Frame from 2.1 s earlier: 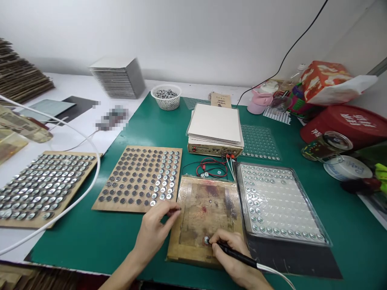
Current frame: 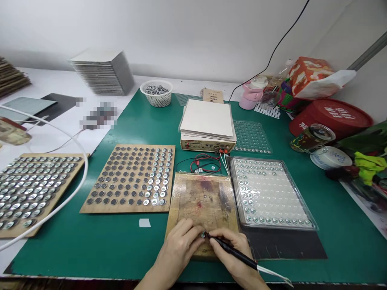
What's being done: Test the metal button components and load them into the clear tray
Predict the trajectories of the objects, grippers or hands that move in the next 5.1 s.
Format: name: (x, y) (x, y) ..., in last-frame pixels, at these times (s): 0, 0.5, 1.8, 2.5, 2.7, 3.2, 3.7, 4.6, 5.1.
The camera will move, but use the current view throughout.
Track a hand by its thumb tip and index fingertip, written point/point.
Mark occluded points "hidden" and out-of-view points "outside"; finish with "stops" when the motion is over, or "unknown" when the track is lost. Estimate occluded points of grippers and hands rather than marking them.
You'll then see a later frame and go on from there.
black test probe with white cable: (235, 252) (233, 254) (238, 249) (233, 251) (233, 253) (234, 259) (294, 190) (233, 256) (230, 261)
round metal button component: hidden hidden hidden hidden hidden hidden (159, 152) (204, 235) (203, 234)
left hand: (203, 235)/(205, 233) (202, 234)/(204, 234) (198, 172)/(200, 173) (201, 232)/(201, 233) (201, 232)/(200, 232) (167, 176)/(166, 179) (160, 153)/(155, 158) (202, 233)/(203, 233) (181, 194)/(180, 196)
right hand: (211, 239)/(208, 240) (209, 239)/(206, 242) (217, 235)/(213, 240) (211, 237)/(208, 242) (211, 238)/(209, 245) (214, 237)/(207, 233) (283, 185)/(276, 178) (211, 242)/(206, 245) (212, 241)/(204, 243)

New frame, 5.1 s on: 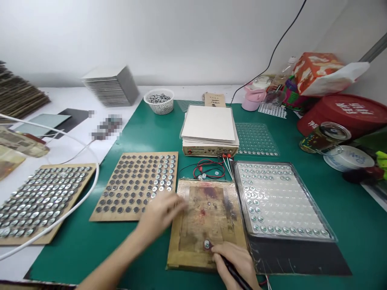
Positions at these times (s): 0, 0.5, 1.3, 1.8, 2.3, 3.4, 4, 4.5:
black test probe with white cable: (236, 275) (265, 262) (240, 264) (236, 268) (214, 265) (292, 214) (303, 193) (238, 264)
round metal button component: hidden (162, 159) (205, 245) (206, 245) hidden hidden hidden hidden
left hand: (183, 202)/(183, 204) (164, 156)/(161, 159) (203, 244)/(202, 244) (206, 243)/(206, 243) (162, 163)/(161, 164) unknown
right hand: (216, 253)/(207, 255) (251, 220)/(239, 220) (218, 252)/(212, 254) (214, 249)/(210, 256) (211, 261)/(196, 252) (283, 201)/(272, 199) (296, 183)/(292, 176) (217, 250)/(209, 252)

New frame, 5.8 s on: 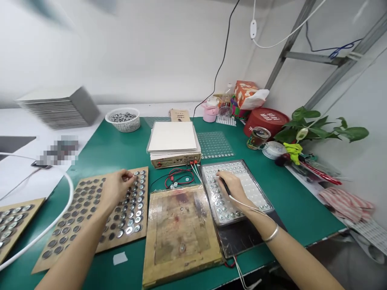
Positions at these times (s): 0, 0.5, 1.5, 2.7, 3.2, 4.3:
black test probe with white cable: (226, 186) (228, 179) (204, 249) (212, 250) (207, 255) (217, 236)
round metal button component: (133, 177) (183, 247) (180, 242) hidden hidden hidden
left hand: (138, 176)/(134, 180) (181, 250)/(182, 247) (162, 231)/(165, 231) (181, 245)/(180, 249) (182, 245)/(183, 244) (129, 188)/(126, 190)
right hand: (220, 177)/(215, 177) (219, 175)/(216, 174) (190, 243)/(186, 250) (191, 242)/(187, 248) (188, 247)/(186, 257) (209, 213)/(200, 214)

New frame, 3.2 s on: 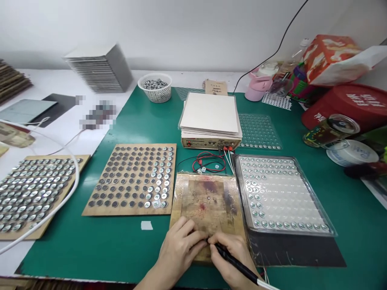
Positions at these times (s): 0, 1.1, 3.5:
black test probe with white cable: (235, 263) (253, 249) (294, 188)
left hand: (205, 239)/(207, 237) (157, 164)/(154, 165) unknown
right hand: (212, 244)/(209, 252) (246, 219)/(232, 215) (287, 180)/(277, 176)

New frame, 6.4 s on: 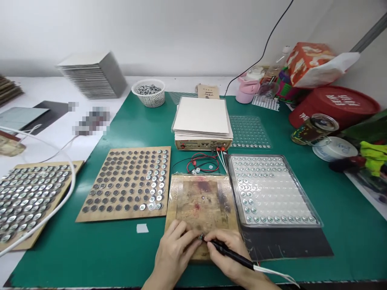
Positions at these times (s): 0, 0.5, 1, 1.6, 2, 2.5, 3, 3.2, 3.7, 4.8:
black test probe with white cable: (232, 255) (232, 264) (292, 197) (298, 188) (232, 254) (234, 257) (293, 205) (296, 183) (251, 258) (220, 264)
round metal button component: (143, 207) (143, 206) (144, 206) (201, 240) (202, 237) (200, 235) hidden hidden hidden hidden
round metal button component: hidden hidden hidden hidden hidden hidden (149, 178) (145, 176) (202, 237) hidden
left hand: (198, 236)/(200, 235) (155, 218)/(155, 212) (141, 207)/(139, 208) (199, 241)/(199, 242) (198, 237)/(201, 235) (164, 199)/(165, 199) (149, 178)/(145, 180) (149, 174)/(144, 177) (201, 240)/(201, 239) (150, 173)/(149, 173)
right hand: (210, 241)/(205, 246) (211, 243)/(202, 243) (278, 188)/(269, 183) (286, 177)/(279, 172) (209, 243)/(204, 248) (211, 238)/(203, 239) (276, 194)/(268, 188) (292, 176)/(285, 174) (232, 231)/(225, 228) (214, 248)/(201, 243)

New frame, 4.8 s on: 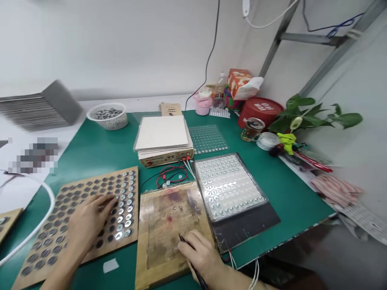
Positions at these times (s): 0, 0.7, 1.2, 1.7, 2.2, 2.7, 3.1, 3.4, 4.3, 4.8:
black test probe with white cable: (193, 265) (248, 194) (203, 252) (204, 251) (183, 267) (221, 188) (222, 189) (220, 222) (181, 264) (226, 192)
round metal button component: (116, 198) (177, 248) (178, 247) (179, 246) hidden hidden hidden hidden hidden hidden
round metal button component: hidden hidden hidden hidden hidden (122, 173) (174, 249) (173, 246) (192, 224) (201, 214)
left hand: (114, 198)/(114, 199) (176, 250)/(177, 253) (174, 245)/(176, 246) (176, 247)/(174, 253) (125, 173)/(126, 174) (128, 173)/(125, 176) (173, 248)/(174, 252) (173, 246)/(174, 248) (120, 189)/(122, 189) (124, 180)/(121, 184)
right hand: (186, 252)/(174, 253) (231, 180)/(227, 175) (183, 247)/(180, 255) (183, 246)/(183, 255) (179, 257)/(164, 258) (214, 178)/(210, 178) (213, 178)/(208, 179) (199, 210)/(195, 209) (181, 254)/(164, 252) (215, 185)/(209, 185)

